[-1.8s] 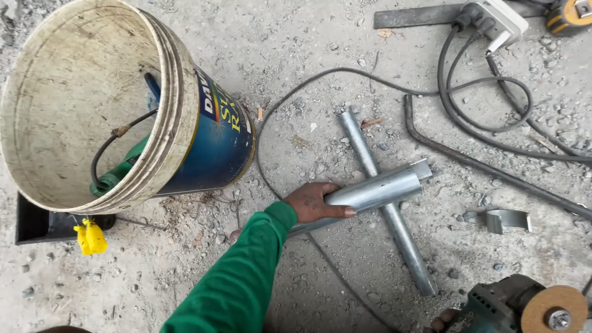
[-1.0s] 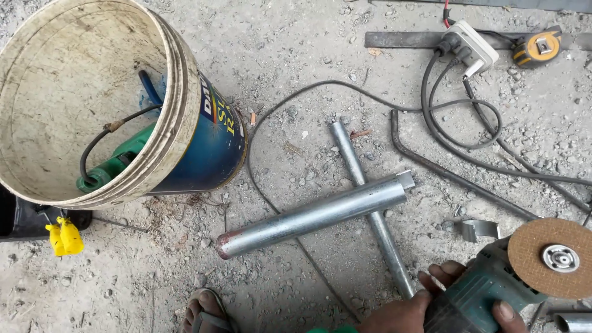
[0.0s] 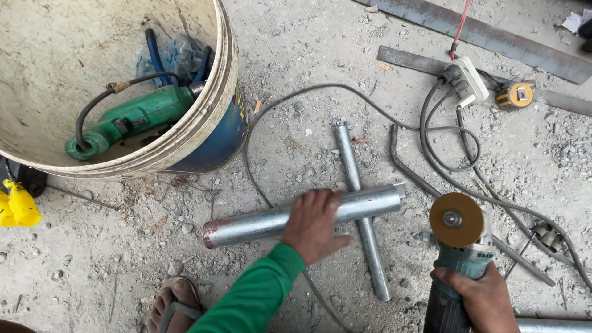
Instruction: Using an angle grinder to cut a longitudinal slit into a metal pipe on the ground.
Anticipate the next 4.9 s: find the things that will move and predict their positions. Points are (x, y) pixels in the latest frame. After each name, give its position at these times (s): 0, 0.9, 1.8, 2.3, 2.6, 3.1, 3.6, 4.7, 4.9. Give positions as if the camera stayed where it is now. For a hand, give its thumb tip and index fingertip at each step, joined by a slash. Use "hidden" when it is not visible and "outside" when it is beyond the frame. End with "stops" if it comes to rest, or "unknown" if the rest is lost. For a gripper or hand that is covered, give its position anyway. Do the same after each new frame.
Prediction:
teal angle grinder: (460, 264) (429, 270) (444, 278) (443, 263) (444, 258) (445, 252) (445, 247) (442, 243) (441, 243)
left hand: (355, 241)/(343, 191) (316, 213)/(314, 190) (313, 217)/(323, 204) (316, 221)/(320, 198) (312, 215)/(320, 198) (312, 213)/(321, 197) (313, 218)/(322, 196) (316, 227)/(322, 195) (317, 227)/(321, 195)
right hand: (439, 273)/(455, 262) (405, 280)/(430, 271) (420, 289)/(446, 279) (423, 273)/(445, 266) (421, 268)/(448, 259) (421, 262)/(450, 254) (421, 257)/(450, 249) (420, 254)/(449, 242) (417, 252)/(450, 241)

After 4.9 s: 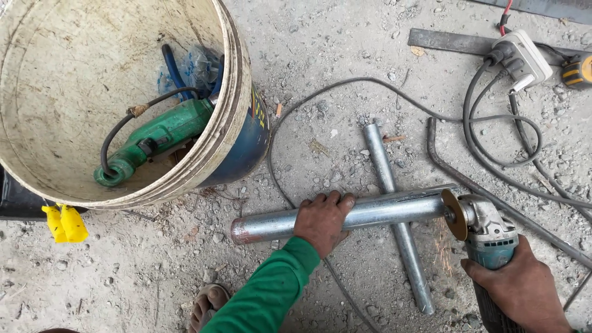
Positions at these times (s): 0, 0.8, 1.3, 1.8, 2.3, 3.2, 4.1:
thick galvanized pipe with notched end: (340, 216) (339, 214) (339, 215) (338, 209) (337, 204) (336, 193) (336, 212)
teal angle grinder: (492, 253) (487, 247) (488, 253) (482, 250) (488, 262) (478, 235) (483, 252)
left hand: (347, 235)/(350, 200) (348, 235)/(348, 199) (348, 234)/(350, 193) (349, 232)/(355, 189) (356, 225)/(356, 184) (350, 217)/(345, 179) (346, 227)/(351, 194)
right hand: (463, 263)/(503, 250) (462, 260)/(496, 249) (463, 267)/(499, 256) (458, 263)/(492, 254) (463, 274)/(485, 262) (456, 249)/(479, 241) (462, 268)/(492, 246)

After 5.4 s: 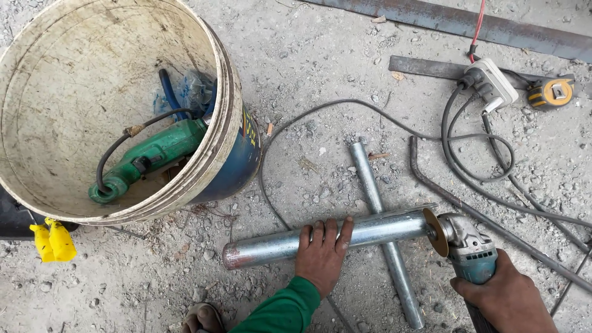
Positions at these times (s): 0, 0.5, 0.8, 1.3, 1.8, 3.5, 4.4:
thick galvanized pipe with notched end: (327, 238) (327, 239) (327, 238) (325, 230) (325, 223) (342, 213) hidden
teal angle grinder: (475, 265) (474, 263) (472, 264) (465, 267) (460, 266) (460, 287) (444, 303)
left hand: (341, 247)/(348, 219) (341, 246)/(348, 219) (340, 247)/(347, 218) (335, 231)/(342, 208) (339, 240)/(334, 208) (350, 235)/(337, 201) unknown
right hand: (454, 285)/(482, 271) (452, 281)/(479, 265) (451, 281)/(477, 266) (445, 284)/(472, 264) (442, 284)/(466, 272) (441, 301)/(466, 283) (432, 301)/(446, 292)

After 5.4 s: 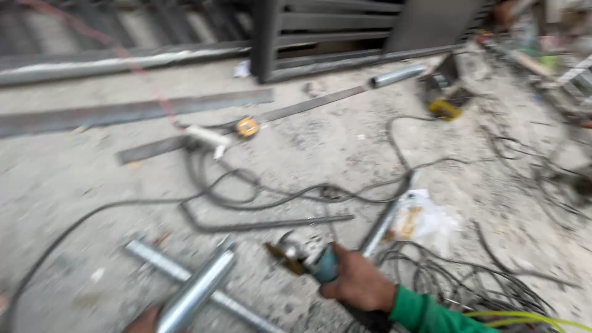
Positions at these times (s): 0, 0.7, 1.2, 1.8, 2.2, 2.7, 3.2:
thick galvanized pipe with notched end: (183, 305) outside outside outside stops
teal angle grinder: (324, 265) (280, 286) (288, 272) (283, 266) (283, 264) stops
left hand: outside/(169, 306) outside/(143, 329) outside/(145, 323) outside/(146, 321) stops
right hand: (320, 289)/(324, 261) (274, 315)/(284, 293) (282, 296)/(291, 274) (275, 289)/(289, 263) (275, 287)/(288, 260) (272, 287)/(285, 259) (271, 285)/(284, 257)

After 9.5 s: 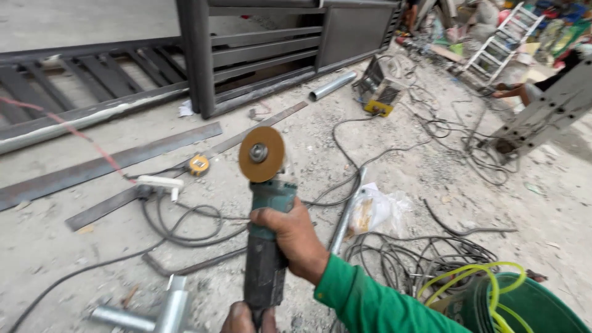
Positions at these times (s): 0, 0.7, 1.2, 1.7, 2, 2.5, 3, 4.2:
thick galvanized pipe with notched end: (170, 316) outside outside outside outside outside outside outside
teal angle grinder: (271, 205) (328, 253) (301, 299) (283, 332) (278, 325) (282, 327) (293, 320) (284, 295)
left hand: (271, 306)/(254, 318) outside outside outside outside outside outside outside
right hand: (253, 216)/(262, 207) (319, 260)/(315, 258) (297, 323)/(297, 304) outside/(284, 312) outside/(281, 308) outside/(281, 322) outside/(298, 297) (277, 319)/(286, 288)

